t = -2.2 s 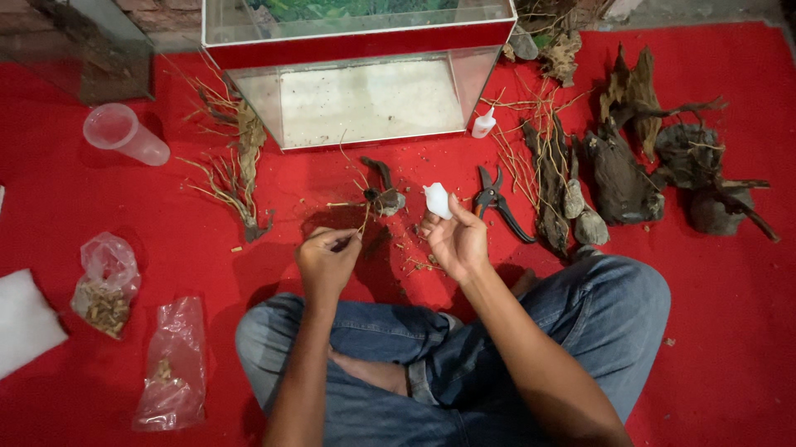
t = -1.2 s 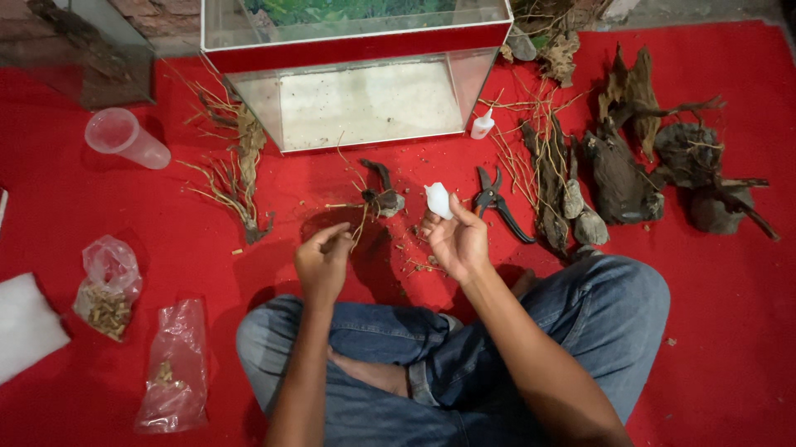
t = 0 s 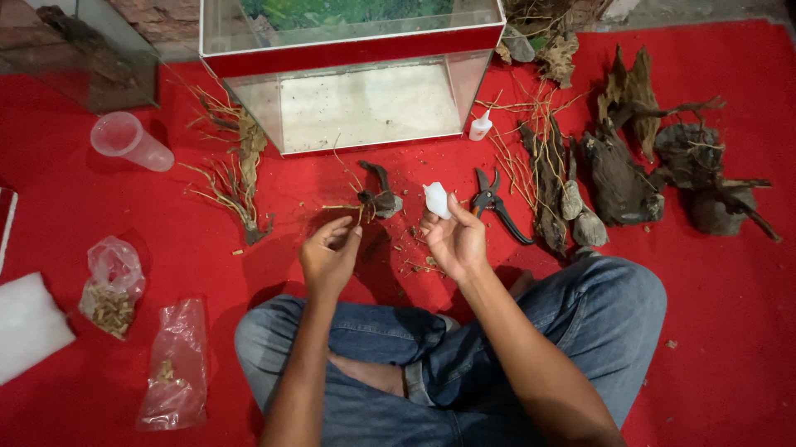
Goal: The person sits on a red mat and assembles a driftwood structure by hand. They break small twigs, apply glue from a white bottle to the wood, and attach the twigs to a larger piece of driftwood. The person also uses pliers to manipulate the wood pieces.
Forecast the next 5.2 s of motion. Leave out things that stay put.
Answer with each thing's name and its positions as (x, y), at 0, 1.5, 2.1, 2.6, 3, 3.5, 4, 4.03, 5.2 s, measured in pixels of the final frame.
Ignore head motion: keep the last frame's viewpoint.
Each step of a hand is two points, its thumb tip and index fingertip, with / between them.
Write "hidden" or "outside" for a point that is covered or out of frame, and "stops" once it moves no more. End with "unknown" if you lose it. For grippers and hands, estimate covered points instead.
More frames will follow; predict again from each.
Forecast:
small white glue bottle: (435, 199) (437, 171) stops
branched driftwood with stone base and twigs: (381, 200) (381, 200) (378, 199) (384, 208) (397, 230) (399, 229) (419, 268) (418, 268) (413, 300)
left hand: (359, 231)/(352, 218) (306, 258)/(301, 249) (307, 262)/(300, 252) (306, 258)/(299, 248) (305, 262)/(299, 249) (293, 264)/(290, 257) (180, 207)/(159, 168) (210, 204)/(189, 166) (405, 228)/(418, 218)
right hand: (451, 196)/(436, 190) (439, 181)/(453, 147) (375, 215)/(371, 203) (370, 220)/(393, 225) (373, 249)/(408, 255) (398, 248)/(384, 241) (442, 264)/(404, 283) (441, 266)/(404, 285) (427, 294)/(387, 309)

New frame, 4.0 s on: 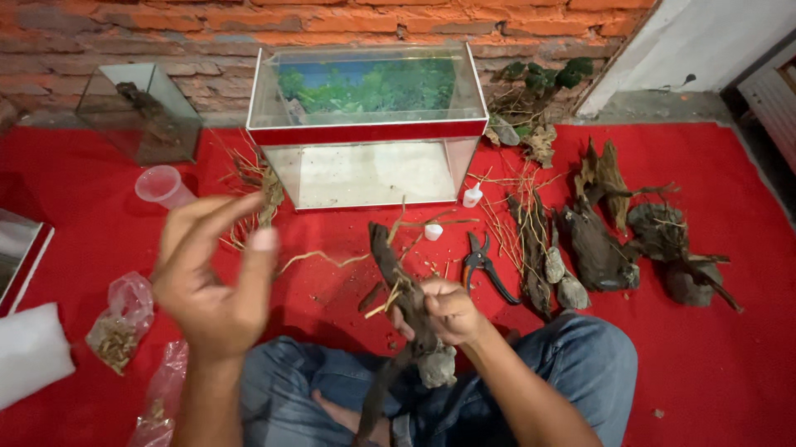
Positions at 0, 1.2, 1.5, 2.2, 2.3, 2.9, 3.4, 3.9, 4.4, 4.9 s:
branched driftwood with stone base and twigs: (410, 304) (400, 331) (402, 331) (403, 330) (403, 331) (404, 331) (390, 285) (406, 267) (402, 260) (402, 259)
left hand: (266, 232)/(256, 206) (401, 262)/(411, 254) (399, 265)/(409, 255) (406, 266)/(413, 255) (409, 266)/(413, 248) (403, 264)/(405, 255) (358, 257)/(373, 222) (356, 275)/(349, 231) (364, 269)/(366, 228) (368, 270)/(363, 220)
right hand: (430, 304)/(398, 322) (417, 325)/(382, 341) (419, 325)/(384, 342) (420, 326)/(385, 342) (419, 324)/(386, 340) (418, 324)/(386, 340) (388, 311)/(384, 298) (387, 284)/(423, 299) (390, 282)/(405, 273) (391, 280)/(405, 270)

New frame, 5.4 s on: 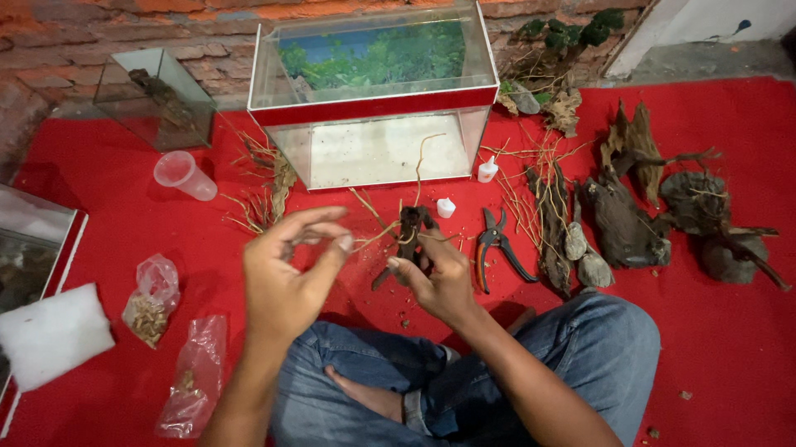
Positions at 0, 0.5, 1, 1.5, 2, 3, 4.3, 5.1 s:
branched driftwood with stone base and twigs: (409, 237) (409, 236) (397, 237) (387, 244) (392, 252) (373, 230) (354, 230) (375, 232)
left hand: (348, 242)/(344, 208) (337, 243)/(333, 213) (287, 255)/(282, 237) (337, 294)/(341, 286) (350, 299)/(387, 289) (301, 293)/(306, 278) (360, 296)/(356, 282) (365, 296)/(360, 281)
right hand: (393, 259)/(406, 246) (394, 260)/(408, 245) (391, 247)/(393, 240) (395, 237)/(379, 234) (407, 238)/(388, 240) (369, 229)/(366, 223) (352, 241)/(356, 229) (375, 247)/(378, 232)

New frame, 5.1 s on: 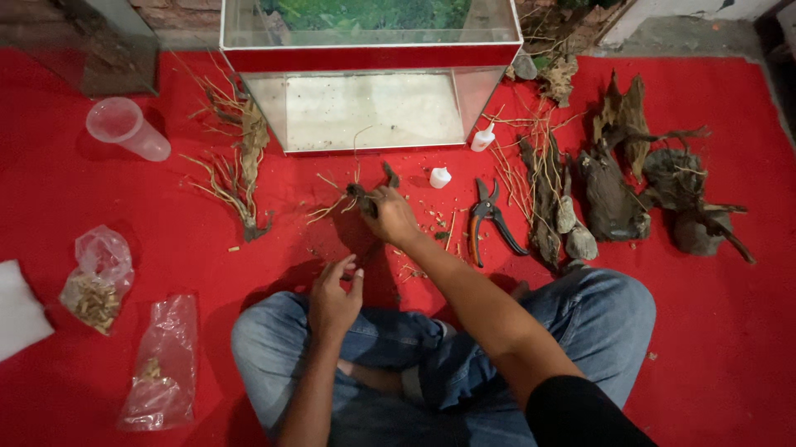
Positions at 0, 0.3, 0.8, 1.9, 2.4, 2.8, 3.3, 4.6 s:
thin tan twig: hidden hidden hidden hidden (432, 195) (415, 229) (419, 228) (329, 144)
left hand: (359, 271)/(354, 254) (360, 271)/(355, 255) (362, 275)/(361, 264) (363, 281)/(365, 277) (367, 279)/(368, 276) (401, 237)/(398, 229) (394, 227)/(395, 221) (344, 155)/(337, 148)
right hand: (364, 217)/(367, 199) (368, 215)/(370, 195) (465, 213)/(463, 212) (433, 274)/(439, 268) (457, 214)/(449, 205) (438, 234)/(431, 224) (439, 224)/(432, 216) (431, 206)/(426, 205)

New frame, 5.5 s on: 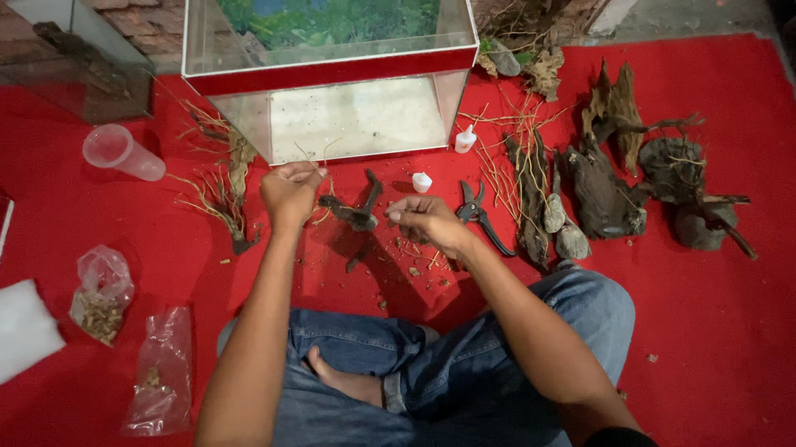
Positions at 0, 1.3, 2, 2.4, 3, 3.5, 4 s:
thin tan twig: (308, 159) (307, 167) (310, 176) (323, 184) (364, 211) (363, 206) (325, 236)
left hand: (323, 173)/(317, 165) (322, 180)/(316, 171) (318, 177)/(313, 170) (347, 195)/(338, 181) (372, 210)/(369, 203) (375, 214)/(370, 205) (341, 244)/(331, 233)
right hand: (392, 215)/(389, 212) (390, 216)/(386, 213) (388, 218)/(384, 214) (365, 211)/(364, 195) (382, 216)/(380, 214) (385, 221)/(385, 219) (388, 233)/(387, 232)

